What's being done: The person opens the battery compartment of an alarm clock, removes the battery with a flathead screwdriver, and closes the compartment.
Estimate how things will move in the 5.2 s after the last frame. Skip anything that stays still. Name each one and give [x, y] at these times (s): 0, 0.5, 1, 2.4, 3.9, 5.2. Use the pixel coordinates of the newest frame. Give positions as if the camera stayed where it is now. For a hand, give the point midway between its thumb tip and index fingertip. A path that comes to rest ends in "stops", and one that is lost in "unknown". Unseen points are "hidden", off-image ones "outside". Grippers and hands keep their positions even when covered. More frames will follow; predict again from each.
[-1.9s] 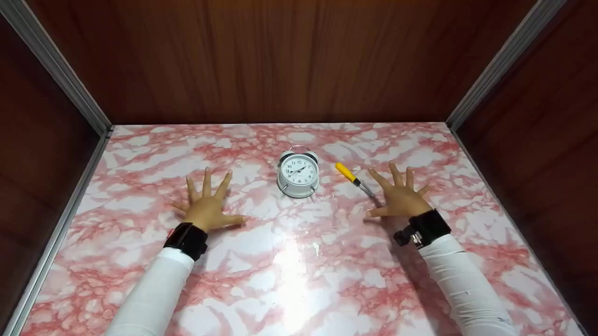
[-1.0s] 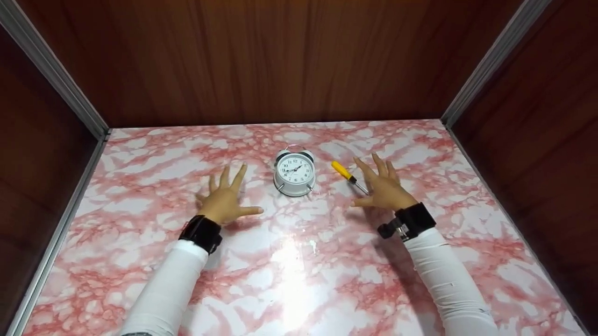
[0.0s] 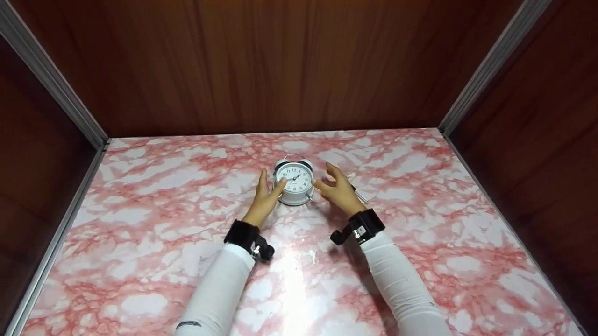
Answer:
left hand: [279, 171] [285, 177] [286, 177] [289, 180] [294, 180] [282, 184]
right hand: [324, 169] [311, 174] [312, 173] [311, 174] [302, 175] [310, 174]

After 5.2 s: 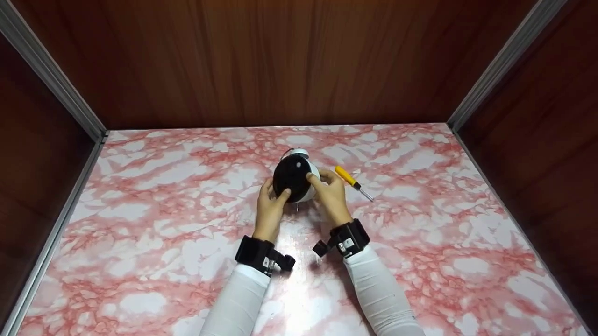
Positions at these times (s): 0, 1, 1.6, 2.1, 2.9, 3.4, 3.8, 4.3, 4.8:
black battery cover: hidden hidden [300, 190] [305, 189] [310, 187] [310, 187] [310, 187] [312, 186] [315, 179]
left hand: [285, 180] [283, 183] [283, 180] [288, 179] [293, 176] [293, 174] [293, 174] [297, 177] [287, 186]
right hand: [314, 171] [318, 168] [316, 170] [321, 171] [325, 175] stops

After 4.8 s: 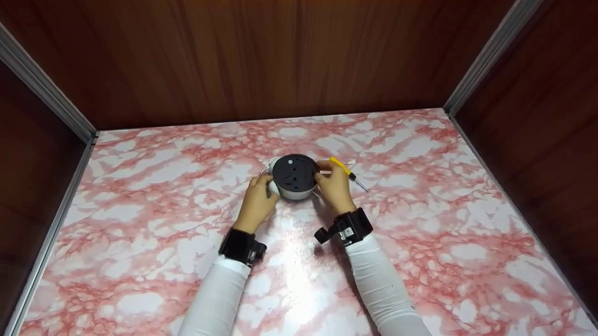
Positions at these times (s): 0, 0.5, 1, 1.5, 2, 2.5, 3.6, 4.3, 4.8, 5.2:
black battery cover: [308, 172] [308, 169] [307, 168] [303, 166] [298, 167] [297, 167] [289, 164] stops
left hand: [280, 181] [289, 196] [289, 190] [288, 186] [286, 189] [288, 188] [282, 182] stops
right hand: [321, 166] [321, 166] [320, 166] [319, 167] [314, 162] [313, 159] [294, 160] stops

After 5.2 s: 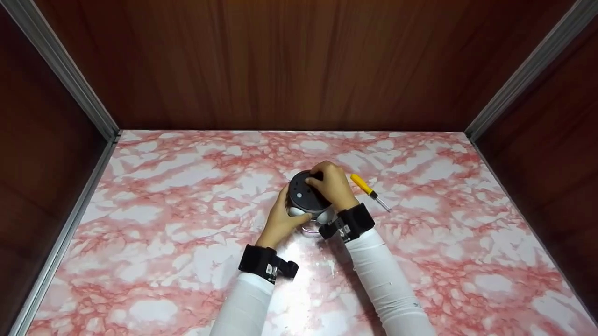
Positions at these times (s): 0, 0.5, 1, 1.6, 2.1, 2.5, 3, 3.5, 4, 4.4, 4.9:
black battery cover: [314, 176] [314, 176] [313, 175] [315, 175] [316, 174] [324, 174] [341, 172] [370, 172] [387, 170] [396, 172] [397, 173]
right hand: [313, 173] [313, 172] [314, 172] [318, 170] [318, 170] [323, 168] [348, 164] [376, 169] [398, 163] [407, 164] [406, 164]

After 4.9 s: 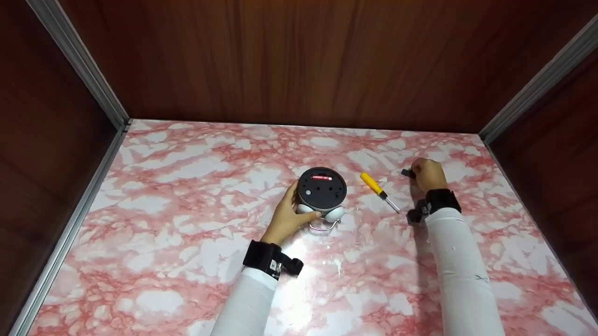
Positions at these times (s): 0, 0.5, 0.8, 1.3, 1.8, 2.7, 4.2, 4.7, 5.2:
yellow-handled screwdriver: [380, 192] [380, 192] [380, 192] [380, 192] [380, 192] [367, 178] [371, 174] [364, 167] [351, 167]
right hand: [418, 165] [418, 166] [418, 165] [415, 154] [377, 166] [367, 172] [389, 144] [395, 144] [385, 144]

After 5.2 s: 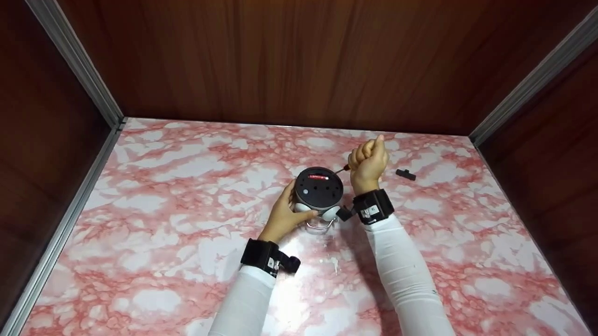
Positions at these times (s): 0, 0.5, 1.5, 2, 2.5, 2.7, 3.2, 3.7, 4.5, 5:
right hand: [381, 144] [372, 146] [333, 140] [358, 142] [381, 151] [383, 153] [386, 156] stops

